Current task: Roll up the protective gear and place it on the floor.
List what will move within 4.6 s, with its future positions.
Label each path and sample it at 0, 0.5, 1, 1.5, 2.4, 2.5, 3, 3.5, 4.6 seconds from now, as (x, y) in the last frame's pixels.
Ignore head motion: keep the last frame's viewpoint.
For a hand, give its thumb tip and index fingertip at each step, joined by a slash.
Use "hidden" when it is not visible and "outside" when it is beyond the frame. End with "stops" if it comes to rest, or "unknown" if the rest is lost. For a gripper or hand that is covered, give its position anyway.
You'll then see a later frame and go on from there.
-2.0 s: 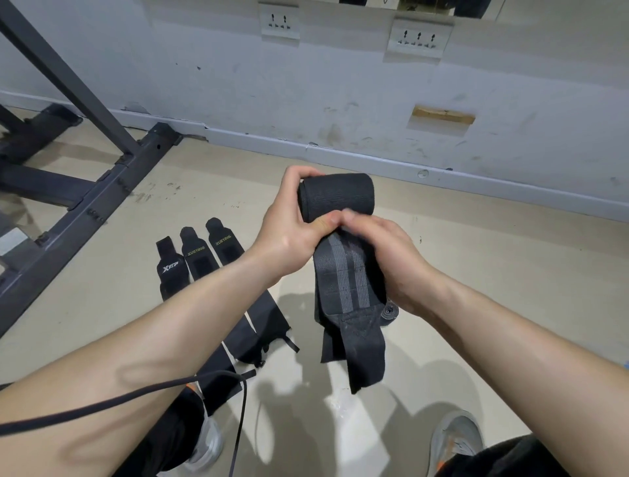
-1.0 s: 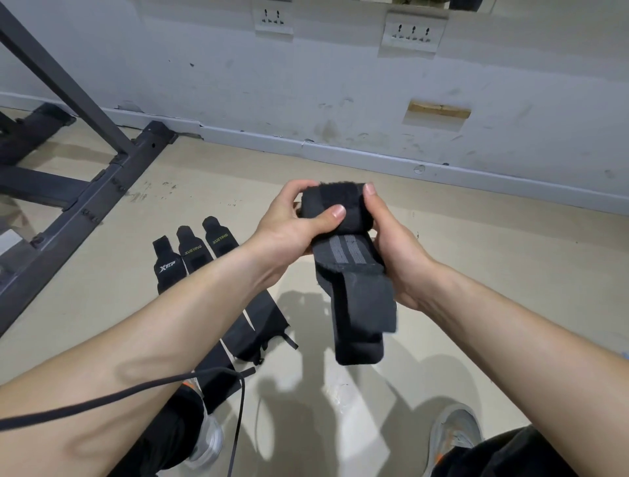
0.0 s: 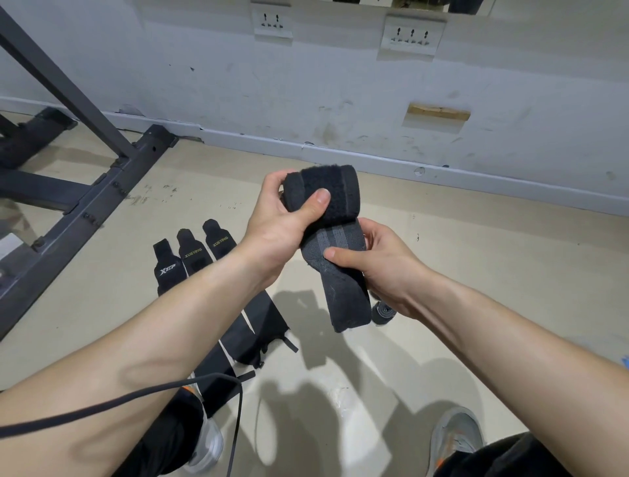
black wrist wrap with grey stripes: (329, 226) (317, 208) (319, 216) (343, 242) (350, 250) (351, 251) (355, 253) (352, 254) (342, 235)
left hand: (329, 193)/(307, 176) (317, 197)/(299, 167) (317, 199)/(301, 174) (337, 238)/(346, 202) (360, 238)/(356, 214) (367, 242)/(356, 213) (369, 249)/(365, 218) (364, 236)/(355, 213) (329, 213)/(336, 208)
right hand: (322, 255)/(325, 234) (350, 218)/(349, 218) (354, 256)/(336, 235) (363, 217)/(367, 218) (361, 213)/(376, 225) (362, 210)/(378, 221) (364, 210)/(376, 223) (377, 200)/(378, 203) (347, 220)/(358, 220)

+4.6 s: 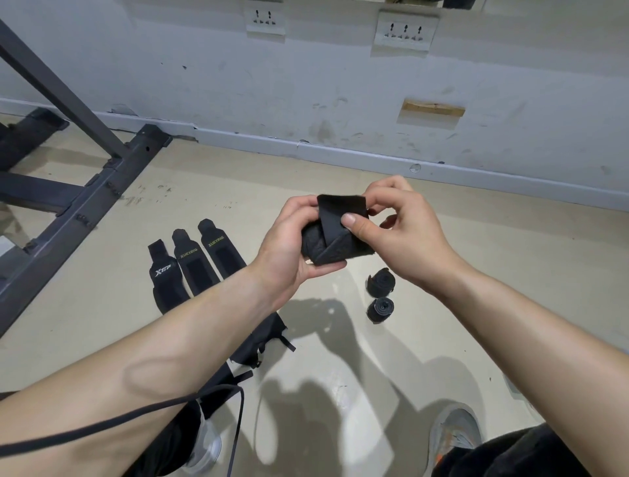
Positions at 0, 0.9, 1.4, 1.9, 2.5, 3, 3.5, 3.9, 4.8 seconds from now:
black wrist wrap with grey stripes: (336, 232) (340, 233) (338, 245) (340, 262) (339, 269) (341, 277) (357, 277) (361, 276) (357, 279)
left hand: (322, 211)/(329, 205) (352, 225)/(337, 213) (341, 218)/(339, 214) (340, 229)/(342, 233) (355, 296)/(353, 247) (347, 288)/(340, 263) (351, 281)/(358, 268) (352, 279)/(363, 263) (255, 314)/(247, 306)
right hand: (340, 218)/(351, 217) (349, 207)/(354, 217) (350, 206)/(346, 215) (359, 230)/(344, 235) (356, 257)/(343, 258) (361, 280)/(356, 276) (354, 290)/(351, 285) (358, 280)/(356, 281) (287, 305)/(293, 296)

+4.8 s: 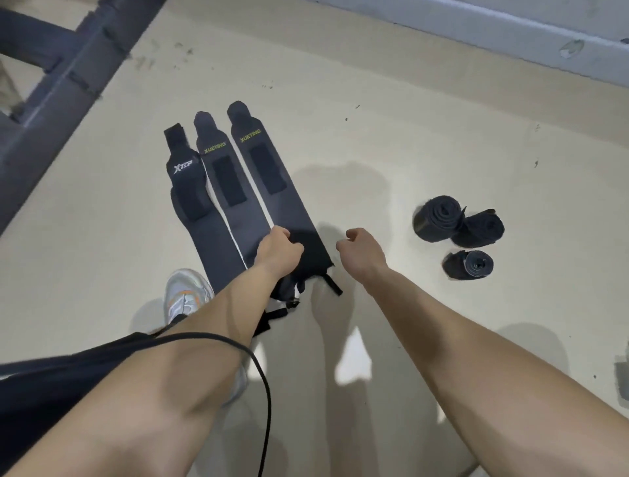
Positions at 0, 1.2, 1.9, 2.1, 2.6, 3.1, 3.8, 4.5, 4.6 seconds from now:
black wrist wrap with yellow lettering: (280, 202) (336, 217) (610, 202) outside outside outside outside outside outside
left hand: (296, 245)/(286, 232) (308, 203)/(329, 188) unknown
right hand: (343, 244)/(350, 230) (358, 203)/(361, 199) unknown

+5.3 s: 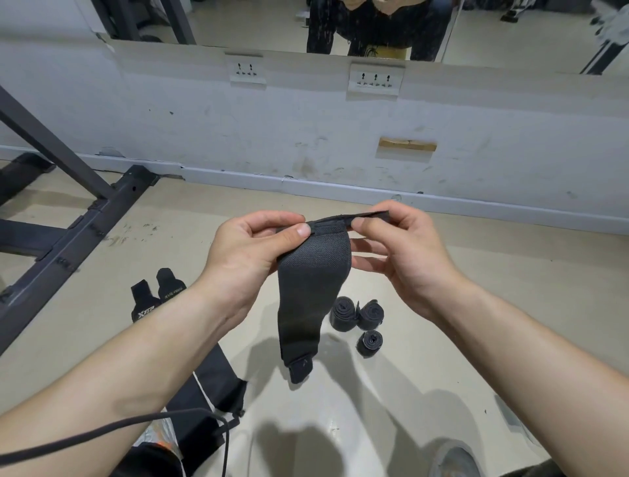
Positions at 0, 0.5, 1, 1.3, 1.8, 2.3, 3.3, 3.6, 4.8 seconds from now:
black wrist wrap with yellow lettering: (311, 285) (312, 303) (314, 295) (312, 297) (319, 305) (302, 300) (301, 305) (312, 304) (311, 295)
left hand: (310, 230)/(303, 220) (311, 235)/(305, 229) (320, 246)/(316, 234) (316, 245)/(311, 223) (317, 242)/(314, 237) (320, 258)/(312, 242) (304, 253)/(303, 234) (304, 263)/(307, 236) (301, 255)/(302, 234)
right hand: (349, 225)/(358, 225) (322, 248)/(333, 235) (323, 244)/(344, 223) (327, 241)/(330, 235) (321, 247)/(331, 234) (324, 248)/(323, 242) (316, 247)/(311, 239) (320, 244)/(314, 241) (325, 234)/(315, 239)

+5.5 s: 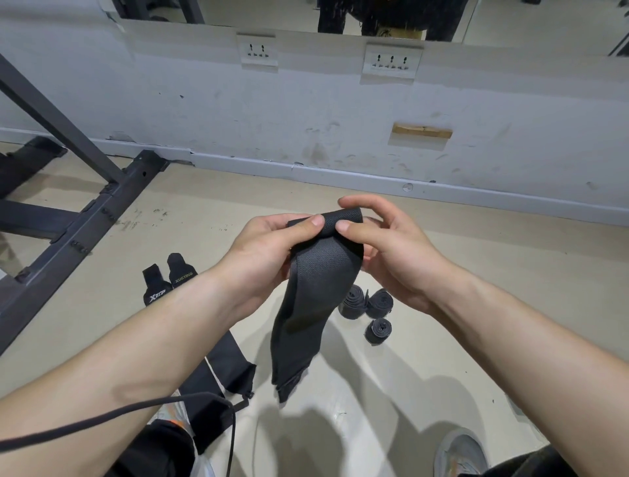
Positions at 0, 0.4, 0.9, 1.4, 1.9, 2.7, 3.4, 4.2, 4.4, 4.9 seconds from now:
black wrist wrap with yellow lettering: (316, 285) (323, 274) (323, 285) (326, 268) (327, 290) (329, 286) (318, 270) (334, 277) (333, 273) (322, 291)
left hand: (319, 220)/(333, 224) (324, 232)/(315, 222) (322, 243)/(312, 222) (321, 240)/(319, 230) (322, 227)/(323, 231) (321, 245)/(311, 218) (312, 213)/(323, 221) (326, 231)/(311, 213) (313, 204)/(339, 236) (321, 209)/(324, 228)
right hand: (336, 228)/(335, 208) (333, 231)/(318, 234) (335, 226)/(326, 235) (335, 227)/(330, 223) (333, 242)/(325, 225) (337, 220)/(326, 234) (338, 212)/(322, 226) (348, 218)/(332, 223) (343, 223)/(334, 228) (337, 214)/(326, 229)

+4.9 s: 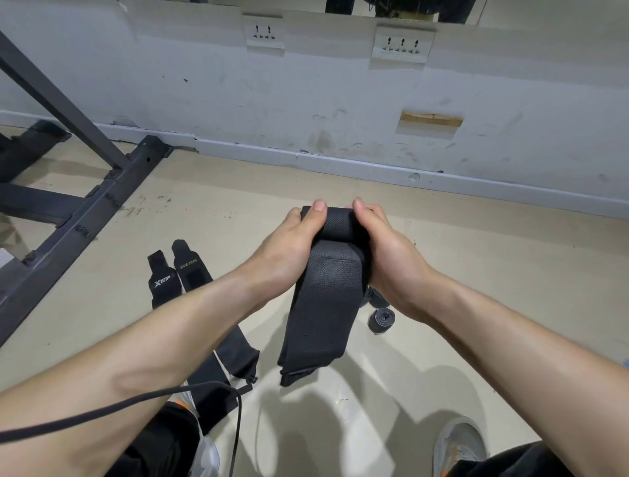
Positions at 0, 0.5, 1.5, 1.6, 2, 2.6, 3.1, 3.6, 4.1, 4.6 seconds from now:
black wrist wrap with yellow lettering: (328, 277) (338, 276) (342, 265) (343, 267) (339, 267) (329, 263) (334, 262) (331, 259) (334, 257) (311, 236)
left hand: (329, 194)/(331, 215) (325, 206)/(342, 215) (335, 228)/(329, 205) (336, 230)/(328, 205) (335, 229)/(328, 223) (322, 213)/(318, 203) (329, 209)/(336, 224) (327, 221)/(313, 201) (333, 211)/(343, 224) (294, 184)/(306, 195)
right hand: (346, 198)/(334, 215) (346, 209)/(338, 201) (357, 194)/(324, 223) (355, 199)/(326, 223) (349, 207)/(333, 218) (331, 211)/(320, 229) (340, 214)/(327, 216) (341, 202)/(318, 227) (336, 215)/(331, 219) (325, 221)/(338, 229)

